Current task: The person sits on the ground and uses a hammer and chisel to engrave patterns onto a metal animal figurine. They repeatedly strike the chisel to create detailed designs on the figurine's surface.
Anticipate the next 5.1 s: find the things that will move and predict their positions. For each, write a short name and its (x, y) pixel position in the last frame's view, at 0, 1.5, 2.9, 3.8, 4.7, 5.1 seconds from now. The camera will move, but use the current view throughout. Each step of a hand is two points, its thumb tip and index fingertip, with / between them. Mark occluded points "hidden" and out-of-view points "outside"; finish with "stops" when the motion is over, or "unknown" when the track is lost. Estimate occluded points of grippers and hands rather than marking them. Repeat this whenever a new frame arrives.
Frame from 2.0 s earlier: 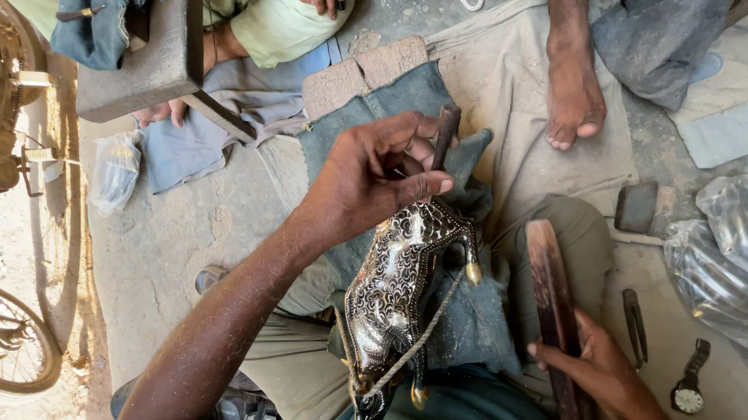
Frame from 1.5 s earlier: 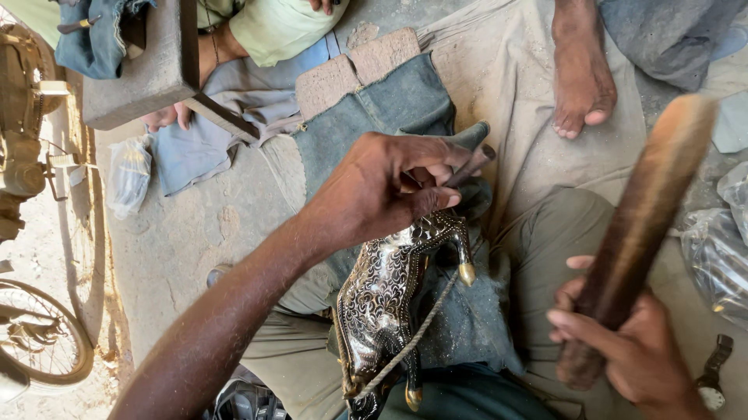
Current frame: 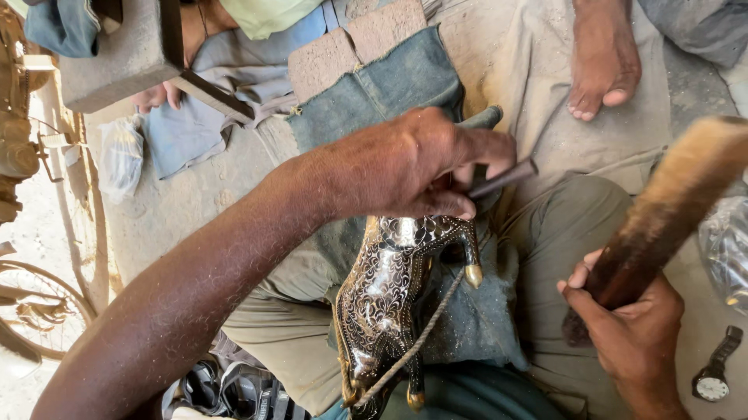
dark wooden mallet stick: (652, 228) (703, 217) (714, 235) outside (568, 110) (548, 122)
small steel chisel: (497, 182) (510, 181) (509, 186) (446, 175) (454, 171) (456, 169)
left hand: (471, 214)/(513, 162) (491, 212)/(548, 153) (488, 211)/(533, 165) (460, 199)/(441, 174) (460, 203)/(457, 149) (459, 202)/(458, 148)
right hand: (570, 285)/(587, 261) (612, 257)/(633, 230) (610, 261)/(624, 250) (640, 248)/(659, 203) (679, 204)/(662, 142) (654, 211)/(626, 153)

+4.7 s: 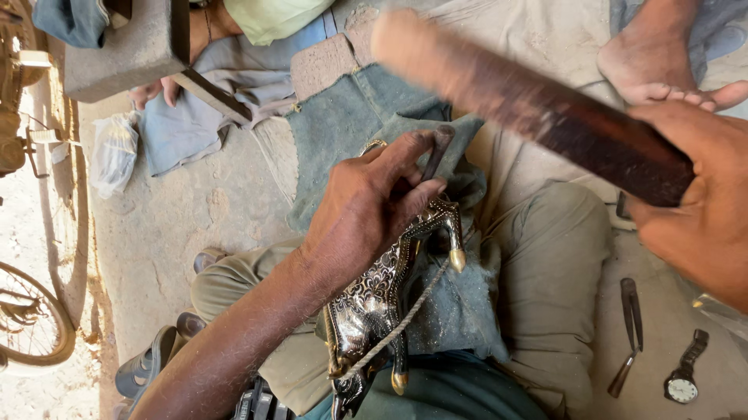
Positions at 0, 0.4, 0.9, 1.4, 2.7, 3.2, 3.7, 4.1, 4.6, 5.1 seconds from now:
dark wooden mallet stick: (538, 113) (519, 123) (505, 106) (507, 106) (512, 126) (689, 137) (618, 193) (704, 178) (627, 153) (567, 173)
small steel chisel: (434, 160) (435, 159) (439, 162) (443, 167) (458, 177) (384, 179) (436, 161) (449, 167) (449, 167) (458, 174)
left hand: (439, 190)/(436, 139) (438, 190)/(437, 139) (444, 192)/(443, 147) (449, 198)/(450, 152) (449, 203)/(467, 153) (402, 192)/(408, 167) (433, 191)/(436, 152) (444, 197)/(457, 146) (441, 195)/(452, 142) (448, 202)/(460, 159)
right hand: (637, 198)/(619, 141) (614, 202)/(587, 150) (591, 183)/(584, 137) (594, 196)/(593, 156) (575, 224)/(584, 164) (576, 244)/(604, 215) (578, 269)/(599, 234) (605, 251)/(624, 248) (589, 260)/(618, 221) (573, 266)/(610, 231)

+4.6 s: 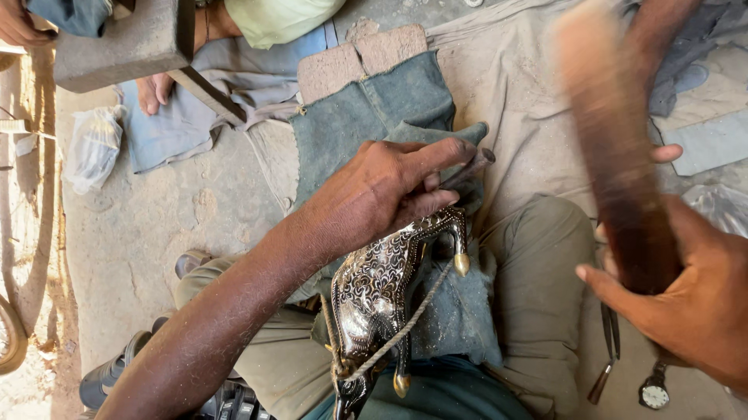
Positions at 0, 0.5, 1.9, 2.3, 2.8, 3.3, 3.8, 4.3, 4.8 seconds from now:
dark wooden mallet stick: (619, 169) (564, 186) (595, 254) (686, 318) (688, 319) (626, 258) (586, 270) (684, 344) (633, 214)
small steel chisel: (464, 173) (470, 180) (473, 202) (472, 202) (473, 203) (472, 205) (471, 207) (472, 205) (423, 155)
left hand: (454, 200)/(468, 149) (459, 207)/(473, 166) (454, 224)/(489, 186) (455, 224)/(493, 182) (457, 224)/(495, 184) (454, 227)/(494, 187) (455, 229)/(494, 192) (457, 222)/(486, 186) (430, 185)/(415, 160)
right hand: (583, 267)/(611, 232) (568, 273)/(603, 241) (594, 329)/(611, 308) (592, 317)/(607, 321) (586, 325)/(617, 309) (587, 332)/(613, 307) (578, 338)/(606, 317) (586, 327)/(612, 318) (582, 295)/(600, 278)

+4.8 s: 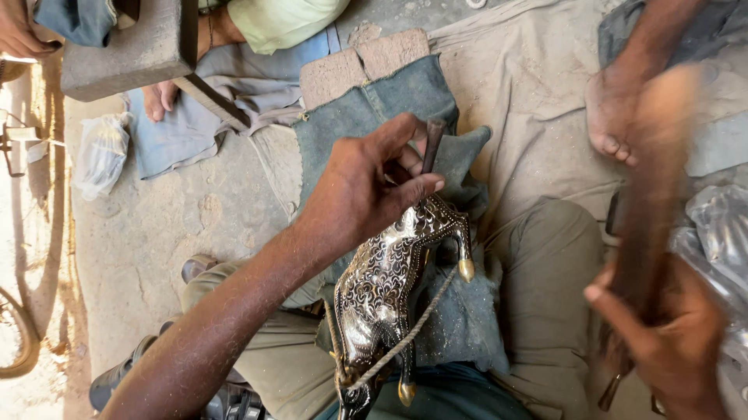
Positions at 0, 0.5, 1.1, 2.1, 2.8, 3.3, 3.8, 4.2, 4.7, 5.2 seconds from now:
dark wooden mallet stick: (649, 210) (604, 107) (694, 108) (593, 159) (714, 150) (637, 150) (594, 195) (647, 168) (602, 194) (652, 170)
small steel chisel: (430, 152) (444, 151) (452, 150) (423, 188) (451, 199) (457, 195) (448, 197) (468, 194) (472, 196) (474, 197)
left hand: (437, 182)/(421, 157) (444, 183)/(440, 145) (451, 185)/(453, 140) (436, 213)/(420, 169) (459, 226)/(455, 182) (462, 221)/(459, 176) (466, 221)/(465, 178) (468, 223)/(467, 181) (467, 224)/(470, 183) (471, 226)/(481, 178)
right hand: (596, 294)/(614, 276) (621, 179)/(609, 133) (611, 153)/(631, 117) (669, 188)/(676, 156) (684, 245)/(698, 211) (687, 244)/(684, 212) (678, 255)/(675, 204) (651, 238)/(661, 203) (659, 258)/(656, 216) (658, 247)/(660, 215)

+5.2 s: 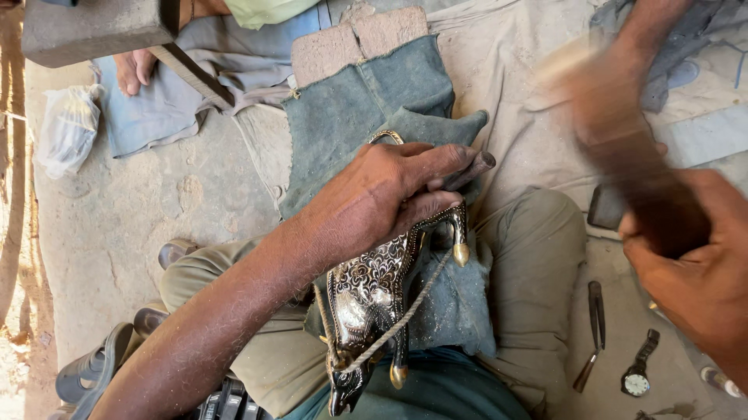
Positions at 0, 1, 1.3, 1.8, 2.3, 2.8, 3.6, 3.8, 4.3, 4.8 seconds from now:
dark wooden mallet stick: (633, 157) (677, 153) (611, 177) (623, 169) (668, 158) (580, 199) (685, 218) (686, 225) (646, 208) (691, 273)
small steel chisel: (465, 175) (469, 164) (470, 181) (469, 173) (470, 176) (472, 181) (481, 184) (480, 186) (482, 191) (472, 162)
left hand: (461, 205)/(473, 156) (459, 198)/(469, 153) (461, 207)/(474, 163) (456, 203)/(469, 157) (460, 201)/(472, 158) (459, 208)/(489, 157) (463, 210)/(495, 166) (466, 212)/(497, 167) (471, 215)/(497, 174) (465, 190)/(477, 151)
right hand: (634, 232)/(638, 201) (621, 252)/(643, 223) (622, 252)/(639, 215) (620, 247)/(637, 217) (602, 237)/(625, 214) (606, 253)/(619, 230) (594, 243)/(618, 228) (602, 244)/(623, 234) (611, 254)/(640, 235) (632, 259)/(645, 256)

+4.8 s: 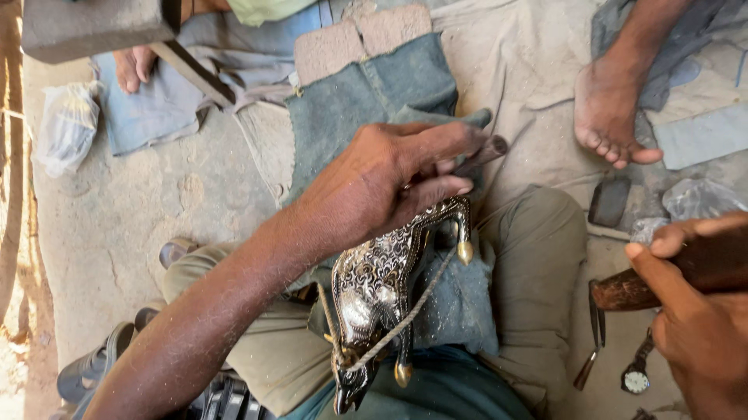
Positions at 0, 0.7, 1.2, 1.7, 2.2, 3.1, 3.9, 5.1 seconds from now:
dark wooden mallet stick: (692, 271) (705, 188) (712, 159) (683, 82) (678, 30) (575, 113) (627, 116) (622, 210)
small steel chisel: (477, 160) (478, 169) (460, 131) (444, 136) (431, 132) (420, 116) (450, 163) (484, 181)
left hand: (470, 188)/(482, 149) (470, 196)/(478, 156) (463, 164)/(465, 127) (450, 166)/(434, 138) (442, 162)/(427, 126) (440, 146)/(430, 106) (453, 190)/(444, 153) (467, 212)/(497, 164)
right hand: (633, 257)/(646, 254) (624, 215)/(642, 188) (623, 214)/(646, 189) (639, 166)/(658, 145) (625, 105)/(617, 66) (640, 165)/(648, 122) (647, 207)/(646, 184) (564, 276)/(581, 248)

